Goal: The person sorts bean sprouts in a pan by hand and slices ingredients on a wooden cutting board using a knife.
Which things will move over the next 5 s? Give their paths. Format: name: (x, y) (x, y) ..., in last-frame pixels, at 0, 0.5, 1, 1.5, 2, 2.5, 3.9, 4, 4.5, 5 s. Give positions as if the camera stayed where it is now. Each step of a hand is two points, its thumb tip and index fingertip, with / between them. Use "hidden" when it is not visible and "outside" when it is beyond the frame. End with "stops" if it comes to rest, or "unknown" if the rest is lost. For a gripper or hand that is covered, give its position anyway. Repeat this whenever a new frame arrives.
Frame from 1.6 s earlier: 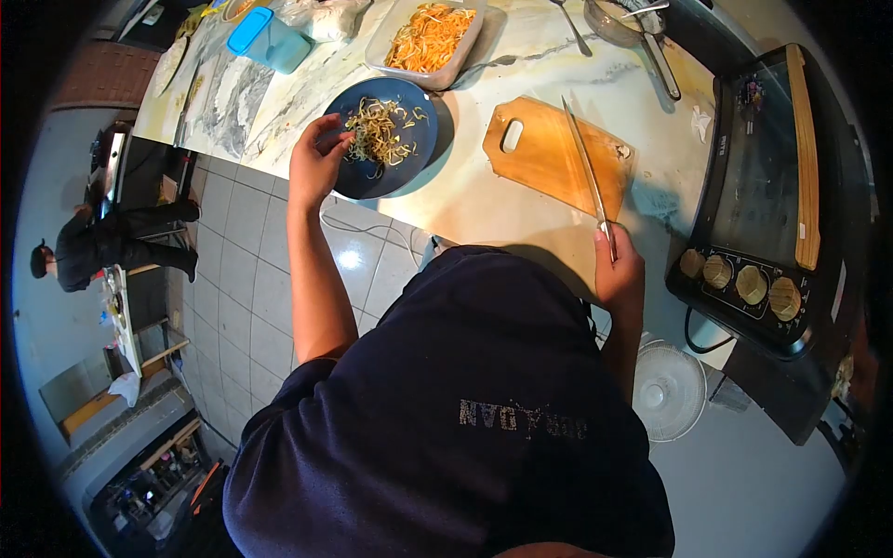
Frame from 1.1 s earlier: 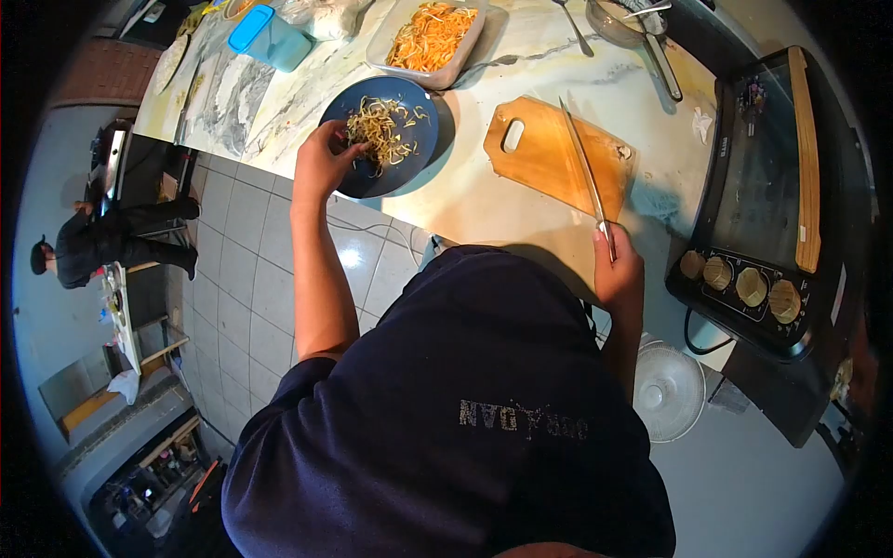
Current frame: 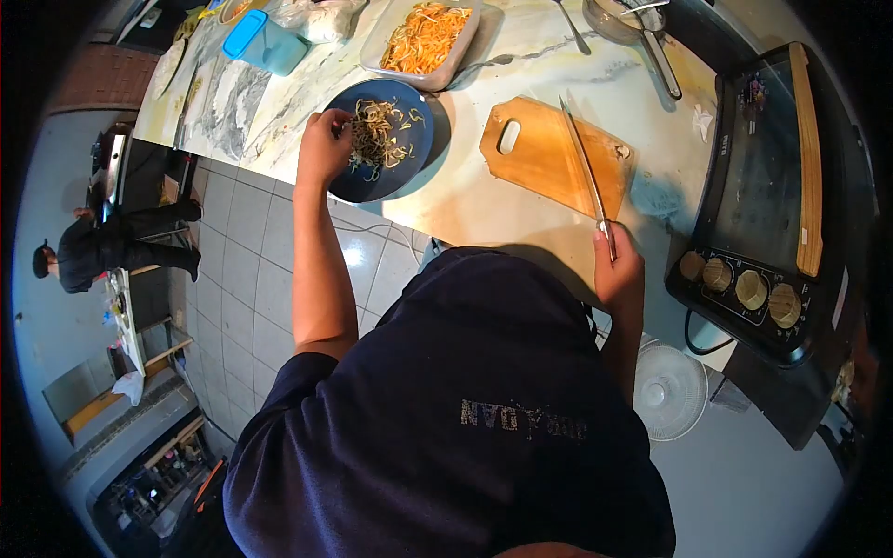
long kitchen knife: (590, 181) (591, 181) (591, 180) (595, 186) (577, 195) stops
small pinch of bean sprouts: hidden hidden (349, 116) (544, 146) (548, 155) stops
left hand: (350, 122)/(349, 115) (362, 121)/(364, 113) (356, 113)/(358, 104) (544, 144)/(537, 139) (546, 154)/(542, 147) stops
right hand: (600, 230)/(601, 226) (601, 230)/(601, 226) (600, 229)/(600, 225) (603, 235)/(604, 232) (584, 242)/(590, 235) (581, 244)/(585, 241) (576, 249)/(584, 238) stops

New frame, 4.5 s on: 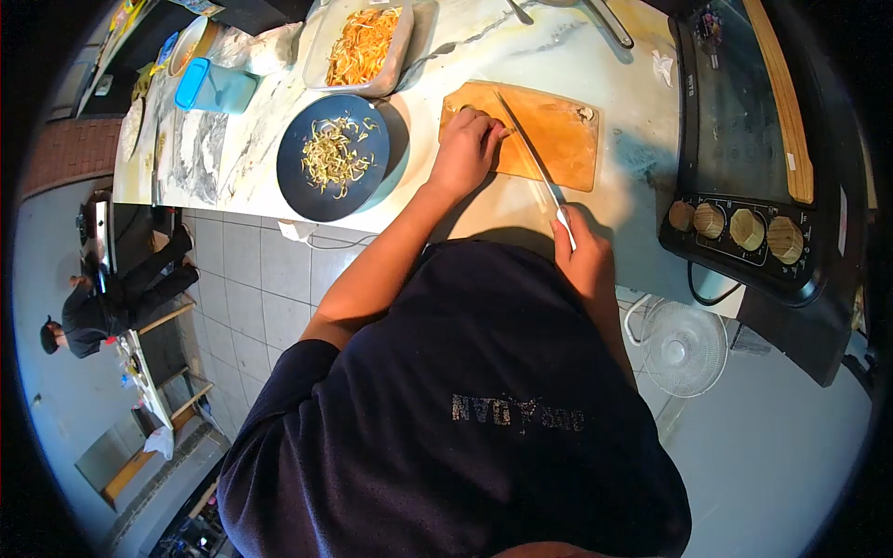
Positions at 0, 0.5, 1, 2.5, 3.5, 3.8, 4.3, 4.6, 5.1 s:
long kitchen knife: (541, 169) (541, 168) (547, 168) (612, 173) (578, 157) stops
left hand: (503, 128)/(494, 125) (504, 130)/(496, 126) (500, 126)/(493, 124) (331, 53)/(331, 50) (304, 148)/(299, 138) (321, 171)/(318, 163) (312, 162)/(310, 162) (309, 152)/(307, 142) (302, 151)/(300, 141)
right hand: (556, 220)/(562, 205) (560, 216)/(565, 203) (568, 215)/(575, 206) (620, 222)/(619, 213) (592, 208)/(592, 198) stops

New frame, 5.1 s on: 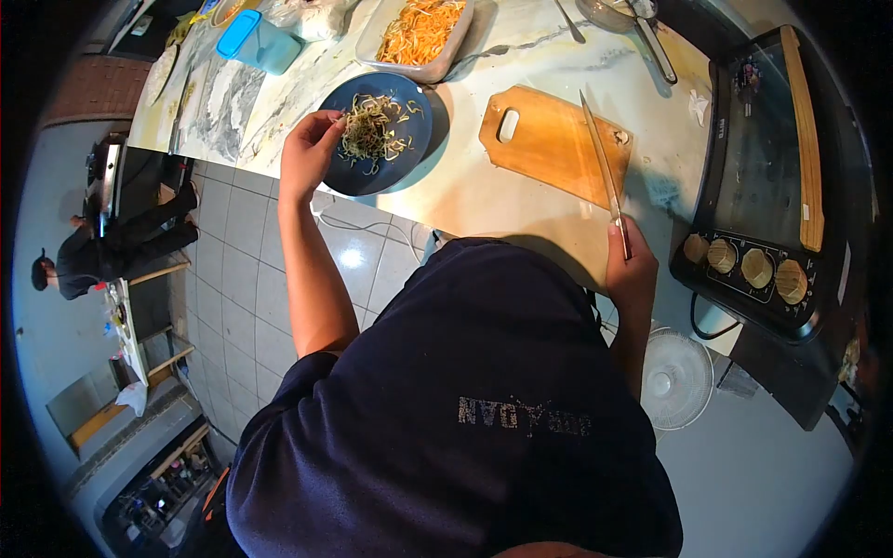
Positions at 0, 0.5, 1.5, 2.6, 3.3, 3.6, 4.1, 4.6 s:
left hand: (342, 120)/(341, 110) (351, 127)/(339, 129) (337, 132)/(335, 125) (347, 122)/(341, 121) (345, 126)/(341, 115) (356, 121)/(353, 103) (356, 134)/(355, 117) (363, 124)/(362, 115)

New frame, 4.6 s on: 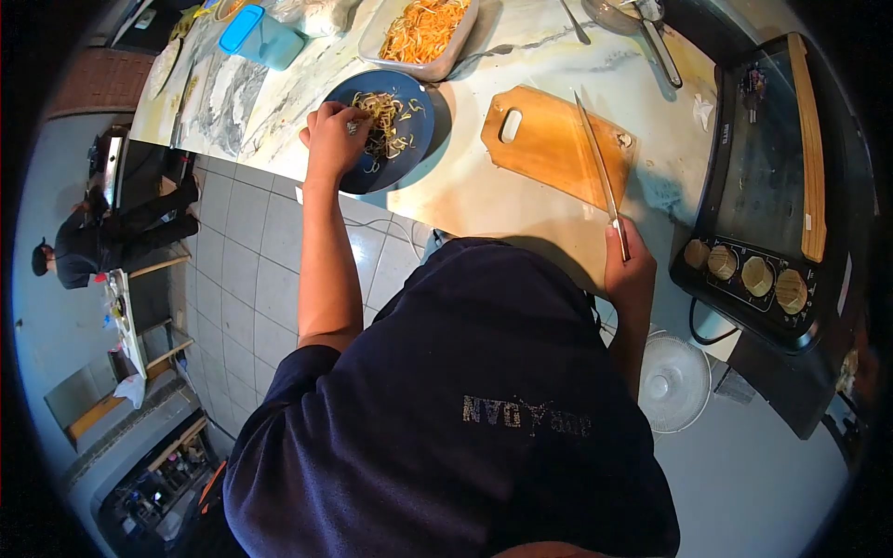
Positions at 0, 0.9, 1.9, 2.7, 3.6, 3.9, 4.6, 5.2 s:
long kitchen knife: (604, 177) (603, 177) (605, 180) (612, 193) (599, 199) (597, 197) stops
small pinch of bean sprouts: hidden (354, 112) (353, 97) (555, 141) (549, 137) stops
left hand: (365, 122)/(363, 112) (358, 107)/(353, 108) (350, 93)/(355, 87) (549, 136)/(548, 134) stops
right hand: (614, 225)/(616, 216) (613, 226)/(613, 215) (613, 228)/(613, 218) (623, 247)/(623, 237) (620, 245)/(622, 237) (620, 245)/(620, 239) (623, 241)/(624, 237) (616, 241)/(617, 241)

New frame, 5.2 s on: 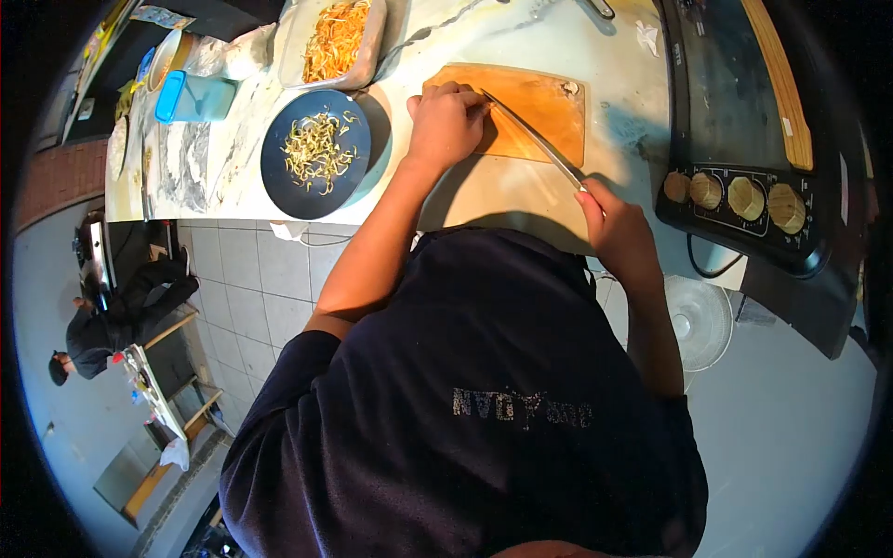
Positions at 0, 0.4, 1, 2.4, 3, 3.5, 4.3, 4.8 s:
long kitchen knife: (550, 151) (566, 154) (608, 178) (582, 137) stops
left hand: (483, 106)/(482, 102) (473, 108)/(468, 104) (477, 111)/(465, 107) (279, 105)/(273, 112) (301, 150)/(296, 137) (293, 154)/(290, 143) (292, 145)/(285, 144) (299, 148)/(291, 146)
right hand: (584, 195)/(587, 195) (596, 202)/(599, 200) (617, 224)/(622, 211) (601, 197)/(604, 181) (595, 187)/(598, 168) stops

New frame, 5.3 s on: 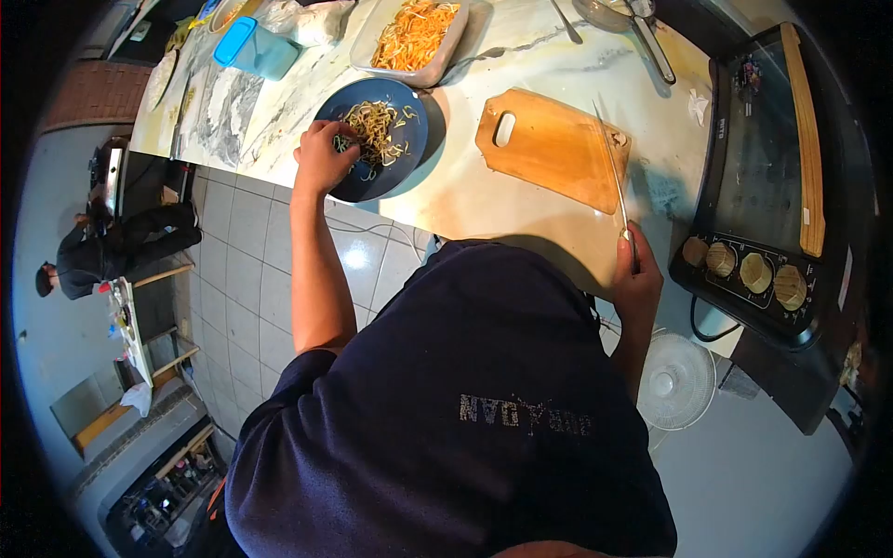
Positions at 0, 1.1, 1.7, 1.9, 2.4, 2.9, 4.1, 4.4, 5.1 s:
left hand: (354, 147)/(353, 133) (339, 136)/(340, 121) (347, 143)/(344, 137) (341, 141)/(337, 137) (360, 126)/(354, 121) (328, 109)/(335, 111) (361, 129)/(364, 115) (366, 124)/(360, 112) (353, 114)/(348, 114)

